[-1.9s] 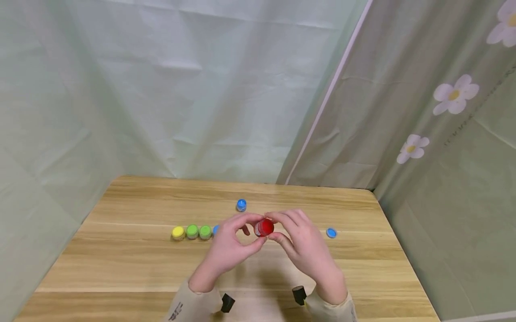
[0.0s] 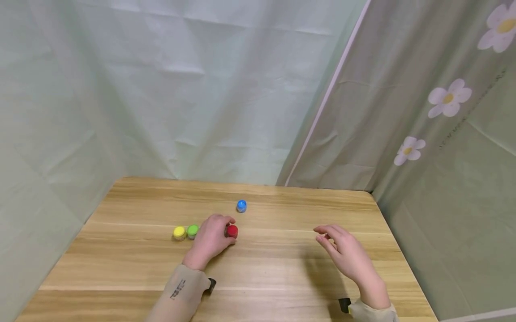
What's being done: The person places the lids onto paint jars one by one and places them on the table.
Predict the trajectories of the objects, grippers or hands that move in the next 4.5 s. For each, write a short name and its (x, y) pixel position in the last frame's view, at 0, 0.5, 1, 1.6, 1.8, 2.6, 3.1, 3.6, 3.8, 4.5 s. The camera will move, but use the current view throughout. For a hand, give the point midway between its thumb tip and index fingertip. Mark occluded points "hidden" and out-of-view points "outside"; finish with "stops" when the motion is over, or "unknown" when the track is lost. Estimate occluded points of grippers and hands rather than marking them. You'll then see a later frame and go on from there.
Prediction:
blue paint jar: (241, 206) (241, 206) (242, 206) (242, 206) (241, 206) (253, 195) (252, 209) (255, 216) stops
left hand: (227, 233) (232, 204) (234, 205) (234, 207) (233, 207) (249, 197) (246, 212) (249, 219) stops
right hand: (307, 235) (311, 234) (317, 233) (317, 234) (318, 234) (324, 226) (321, 229) stops

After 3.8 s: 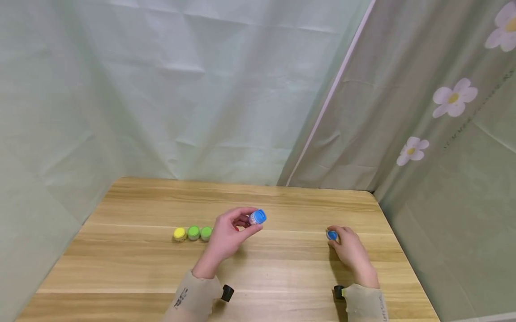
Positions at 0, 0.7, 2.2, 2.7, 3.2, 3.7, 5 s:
blue paint jar: (258, 217) (259, 218) (263, 221) (262, 221) (263, 222) (265, 223) (268, 226)
blue jar lid: (332, 235) (333, 234) (280, 218) (274, 218) (272, 220) (274, 222) (276, 224)
left hand: (251, 220) (251, 222) (255, 224) (255, 224) (255, 225) (257, 226) (261, 229)
right hand: (320, 235) (320, 232) (269, 214) (264, 217) (261, 219) (262, 221) (273, 216)

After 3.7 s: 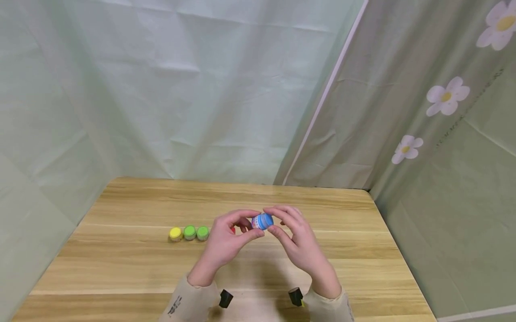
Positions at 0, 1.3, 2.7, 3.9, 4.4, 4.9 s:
right hand: (258, 220) (269, 214) (262, 224) (269, 216) (263, 224) (263, 224)

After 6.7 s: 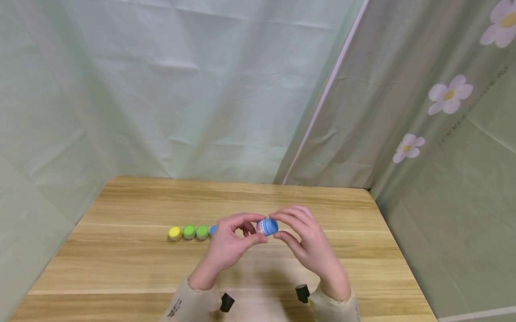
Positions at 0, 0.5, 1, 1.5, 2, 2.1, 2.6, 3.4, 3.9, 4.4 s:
blue paint jar: (266, 227) (266, 229) (265, 225) (267, 229) (269, 231) (267, 229) (269, 232) (265, 227) (252, 226) (245, 234)
blue jar lid: (273, 225) (274, 228) (272, 224) (274, 228) (275, 230) (274, 228) (276, 230) (272, 226) (255, 225) (247, 233)
left hand: (257, 230) (258, 232) (257, 228) (259, 232) (260, 234) (258, 232) (261, 235) (259, 228) (248, 228) (239, 236)
right hand: (264, 227) (264, 229) (267, 222) (264, 229) (267, 226) (265, 226) (266, 233) (264, 225) (289, 213) (294, 219)

